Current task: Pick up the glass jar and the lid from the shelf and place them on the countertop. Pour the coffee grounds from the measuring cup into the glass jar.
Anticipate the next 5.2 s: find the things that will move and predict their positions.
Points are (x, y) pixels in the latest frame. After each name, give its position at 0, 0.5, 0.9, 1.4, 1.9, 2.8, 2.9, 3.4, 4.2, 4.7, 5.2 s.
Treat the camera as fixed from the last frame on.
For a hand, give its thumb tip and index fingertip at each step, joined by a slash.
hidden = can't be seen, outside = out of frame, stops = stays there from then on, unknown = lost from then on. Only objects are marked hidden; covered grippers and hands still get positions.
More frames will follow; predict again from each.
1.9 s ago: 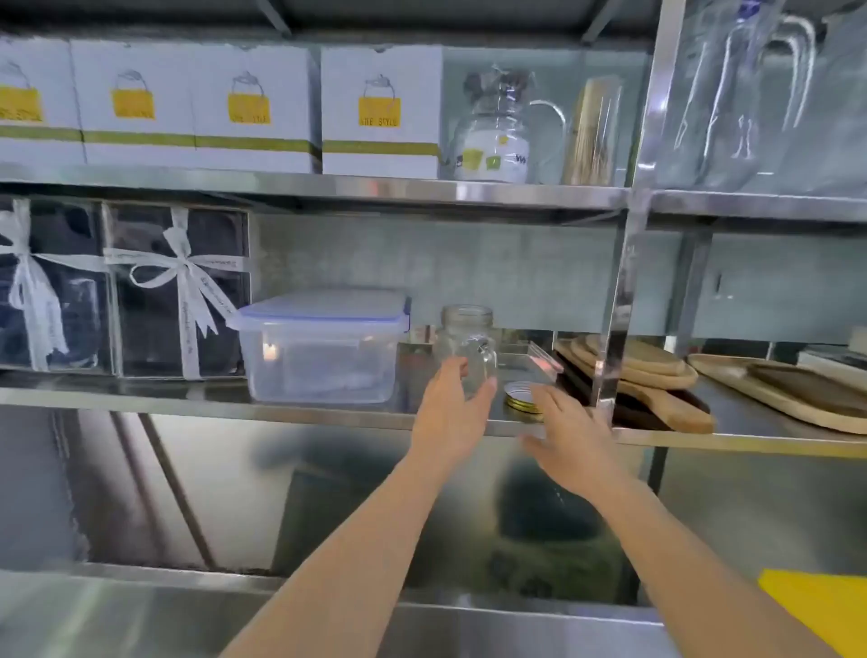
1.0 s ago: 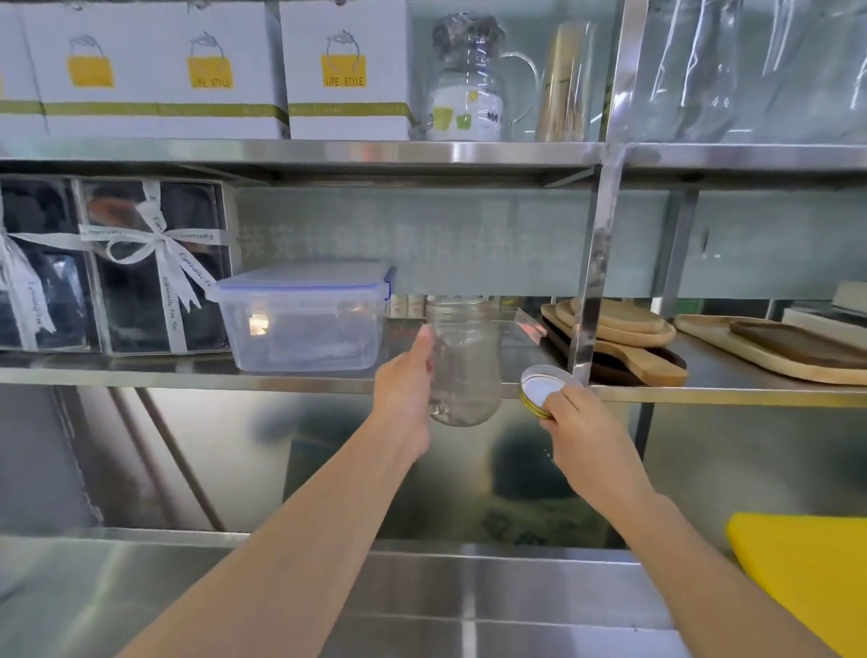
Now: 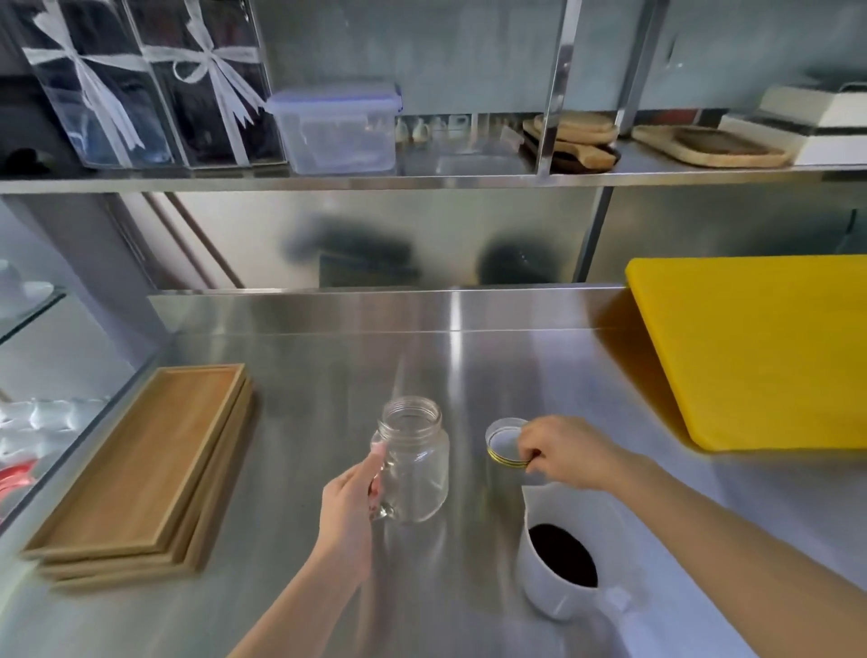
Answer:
clear glass jar with handle: (410, 461) (417, 494) (429, 502) (440, 521) (455, 545) (464, 579) (464, 579) (466, 584) (466, 586) stops
gold metal jar lid: (511, 442) (544, 474) (548, 476) (559, 504) stops
translucent plastic measuring cup: (569, 549) (569, 549) (569, 549) (569, 549) (568, 552) (599, 541) (592, 535) (562, 486) (503, 486) (496, 490) (490, 491)
left hand: (386, 447)/(351, 489) (393, 486)/(366, 536) (394, 487)/(375, 541) (406, 508)/(380, 562) (419, 529)/(390, 591) (422, 557)/(389, 623) (421, 558)/(388, 623) (427, 561)/(391, 621) stops
right hand: (532, 460)/(531, 462) (579, 487)/(584, 482) (561, 508)/(562, 503) (634, 529)/(637, 557) (617, 588)/(631, 610) (630, 512)/(628, 513) (608, 509)/(613, 506) (572, 450)/(573, 444) (484, 483)/(493, 449) (476, 495)/(488, 458) (468, 508)/(484, 471)

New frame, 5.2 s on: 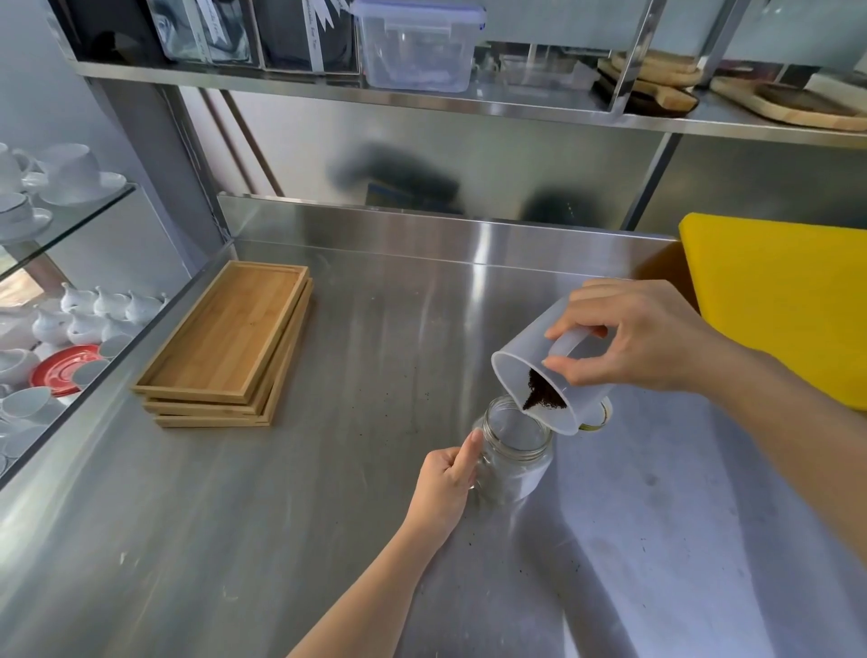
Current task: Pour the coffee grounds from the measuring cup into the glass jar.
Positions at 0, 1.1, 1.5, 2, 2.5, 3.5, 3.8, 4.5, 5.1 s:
translucent plastic measuring cup: (555, 366) (547, 365) (547, 363) (545, 367) (542, 364) stops
right hand: (549, 361)/(557, 345) (536, 377)/(547, 350) (537, 373)/(548, 348) (538, 380)/(544, 353) (535, 384)/(546, 357) (538, 387)/(549, 360) (537, 387)/(548, 359) (539, 379)/(552, 354) (541, 386)/(554, 356)

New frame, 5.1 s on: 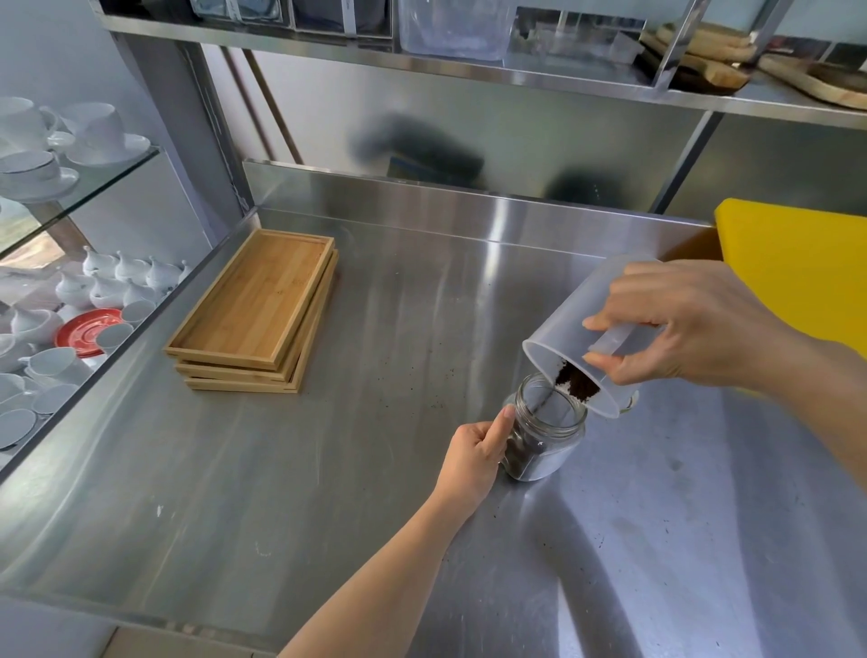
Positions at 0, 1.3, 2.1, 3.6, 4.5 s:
translucent plastic measuring cup: (591, 335) (587, 339) (586, 330) (578, 353) (681, 402)
right hand: (587, 362)/(601, 333) (585, 375)/(600, 349) (579, 379)/(597, 352) (596, 413)/(586, 384) (738, 408)/(748, 437)

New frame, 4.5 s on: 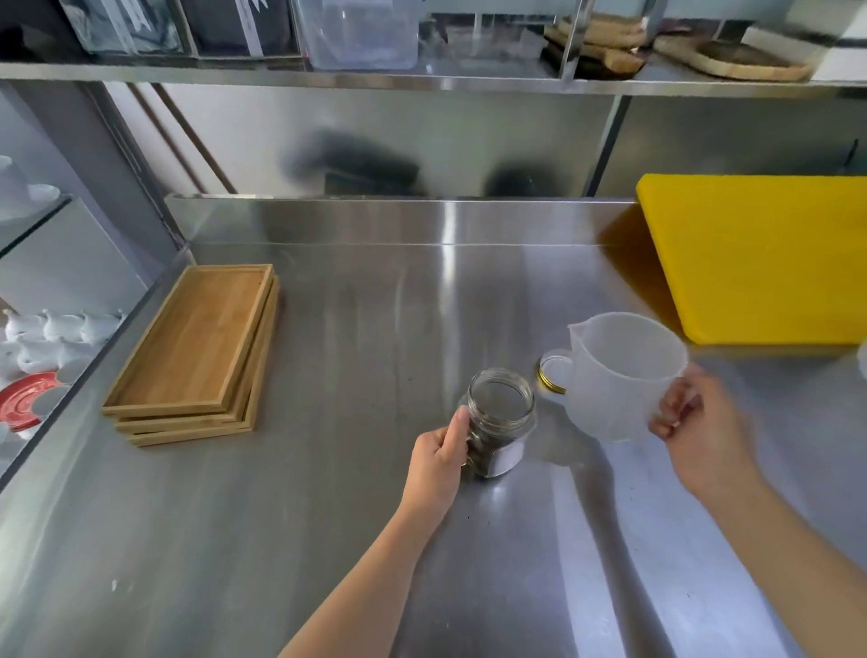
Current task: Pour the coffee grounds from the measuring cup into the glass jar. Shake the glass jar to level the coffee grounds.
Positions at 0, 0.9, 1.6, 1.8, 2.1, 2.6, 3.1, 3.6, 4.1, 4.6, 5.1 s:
clear glass jar with handle: (499, 423) (491, 422) (505, 424) (513, 442) (490, 455) (497, 455) (471, 434) (458, 436) (483, 423) (495, 433) (486, 435)
translucent plastic measuring cup: (623, 374) (626, 413) stops
left hand: (468, 409)/(441, 455) (461, 410)/(457, 468) (485, 410)/(496, 410) (454, 402)/(479, 417) (426, 397)/(439, 404) (484, 413)/(518, 426) (460, 394)/(485, 406) (458, 408)/(503, 421) (355, 366)/(366, 359) (465, 390)/(490, 389) (459, 398)/(482, 397)
right hand: (671, 373)/(683, 399) (661, 387)/(666, 373) (473, 464)/(515, 396) (490, 481)/(523, 408) (477, 498)/(499, 418) (484, 500)/(503, 414) (572, 392)/(548, 364) (473, 422)/(459, 386) (480, 478)/(479, 391) (472, 489)/(482, 404) (471, 482)/(487, 394)

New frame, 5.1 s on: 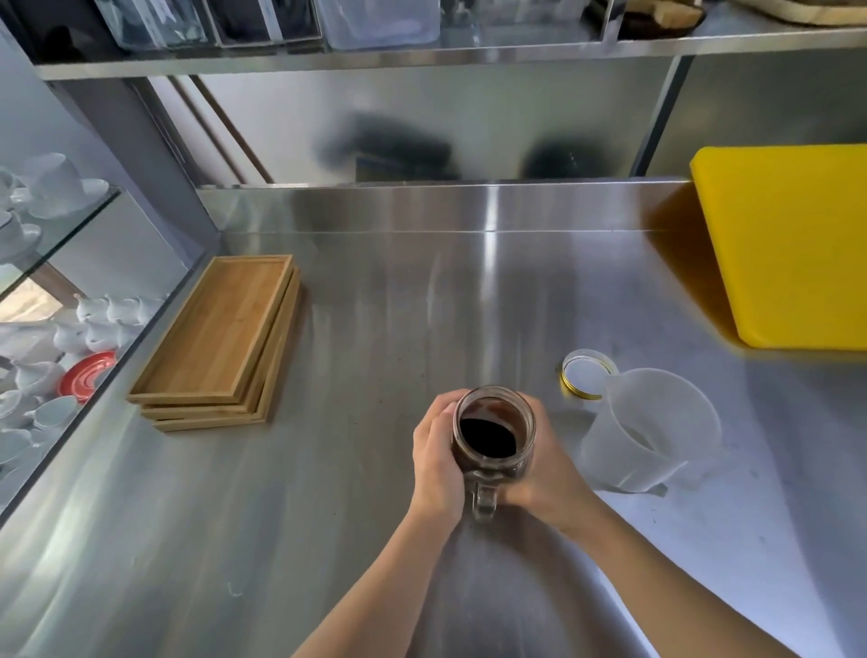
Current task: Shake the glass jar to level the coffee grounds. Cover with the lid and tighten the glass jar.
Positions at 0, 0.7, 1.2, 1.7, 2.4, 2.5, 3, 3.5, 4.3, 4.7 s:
gold metal jar lid: (587, 374) (587, 374) (587, 374) (579, 374) (506, 331) (500, 350) (489, 410) (485, 421) stops
left hand: (460, 405)/(486, 403) (456, 404)/(481, 402) (455, 400)/(474, 397) (450, 404)/(465, 402) (448, 406)/(463, 405) (441, 410)/(460, 408) (444, 423)/(457, 411) (526, 489)/(462, 401) (525, 473)/(465, 395) (526, 473)/(466, 396)
right hand: (470, 494)/(491, 401) (494, 487)/(483, 402) (546, 351)/(544, 309) (579, 406)/(577, 359) (486, 371)/(505, 322) (483, 391)/(504, 338) (486, 466)/(475, 383) (474, 461)/(453, 371) (493, 457)/(452, 401) (489, 461)/(440, 402)

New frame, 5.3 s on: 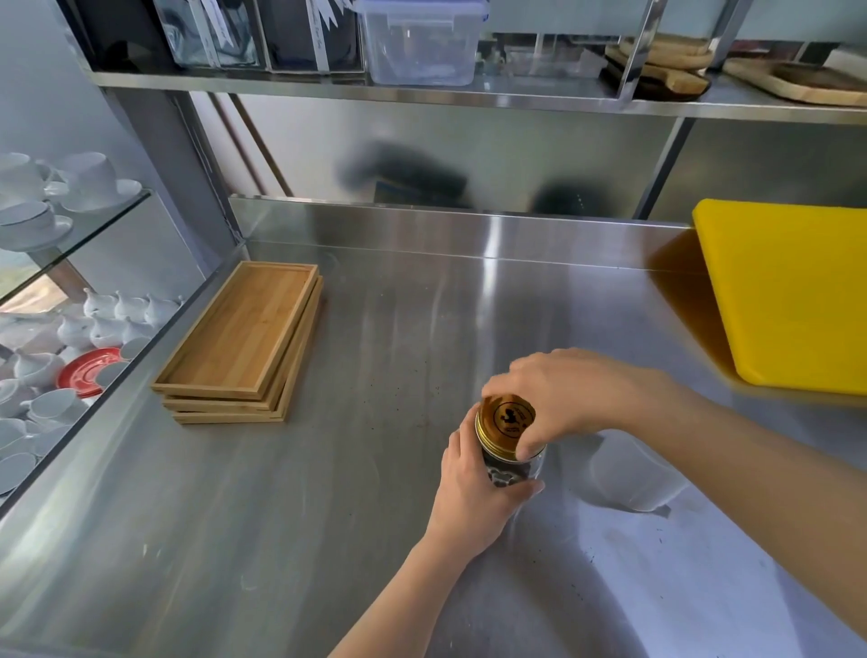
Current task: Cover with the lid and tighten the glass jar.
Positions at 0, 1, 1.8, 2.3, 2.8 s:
left hand: (544, 480)/(489, 405) (545, 486)/(499, 414) (541, 501)/(507, 429) (550, 477)/(488, 418) (544, 519)/(471, 425)
right hand: (504, 449)/(481, 403) (501, 464)/(462, 413) (479, 454)/(491, 417) (476, 431)/(504, 412) (464, 438)/(499, 387)

